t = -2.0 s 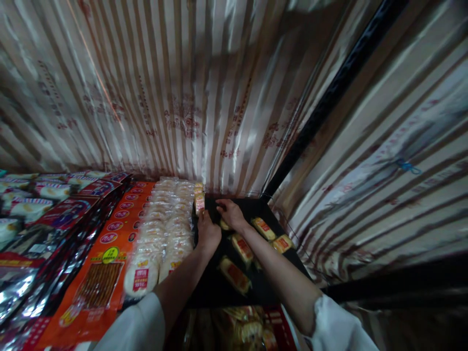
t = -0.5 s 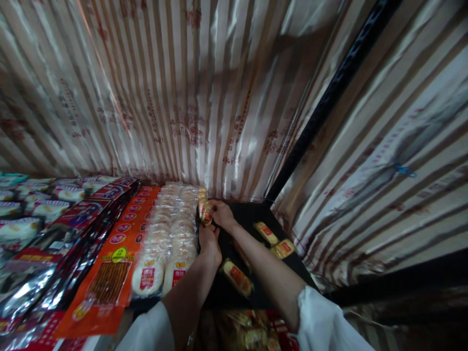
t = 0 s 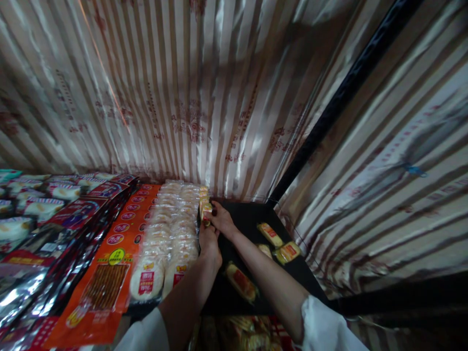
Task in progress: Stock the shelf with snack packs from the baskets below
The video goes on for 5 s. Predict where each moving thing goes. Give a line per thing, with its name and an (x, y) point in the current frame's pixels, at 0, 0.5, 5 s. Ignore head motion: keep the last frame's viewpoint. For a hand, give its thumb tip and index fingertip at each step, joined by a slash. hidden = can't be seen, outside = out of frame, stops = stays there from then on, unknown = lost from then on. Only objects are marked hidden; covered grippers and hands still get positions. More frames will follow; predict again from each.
red basket of snack packs: (238, 333) (238, 333) outside
left hand: (215, 227)/(211, 213) (207, 220)/(211, 216) outside
right hand: (206, 213)/(208, 202) (204, 216)/(206, 205) outside

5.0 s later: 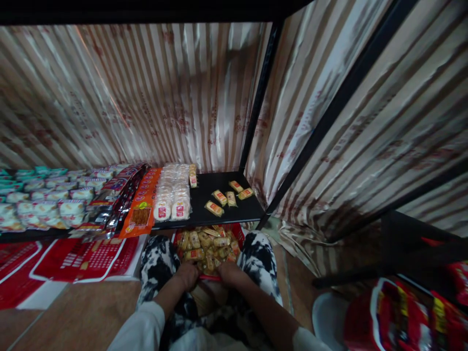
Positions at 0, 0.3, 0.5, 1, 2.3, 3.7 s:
left hand: (197, 280)/(199, 280) (198, 281)/(199, 279) (195, 280)/(199, 277) (197, 273)/(202, 269) (204, 276)/(203, 272) (208, 256)/(214, 252)
right hand: (225, 283)/(221, 279) (225, 284)/(221, 277) (224, 281)/(220, 273) (217, 280)/(215, 273) (222, 276)/(222, 272) (214, 234)/(213, 233)

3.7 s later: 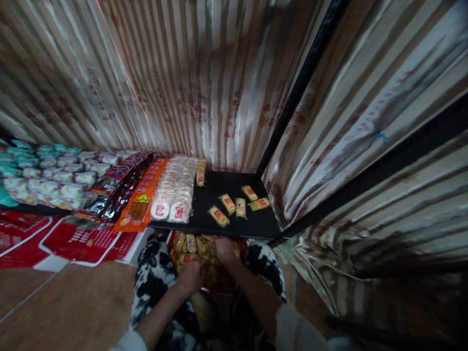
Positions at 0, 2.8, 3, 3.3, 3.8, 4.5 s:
yellow snack pack with red label: (219, 216) (219, 216) (219, 216) (223, 219) (220, 222) (206, 201)
left hand: (201, 270)/(210, 266) (205, 190)/(204, 185) unknown
right hand: (213, 244)/(213, 241) (212, 185)/(210, 179) (224, 192)/(222, 189) (225, 201)/(221, 199) (231, 215)/(226, 210) (208, 202)/(207, 200)

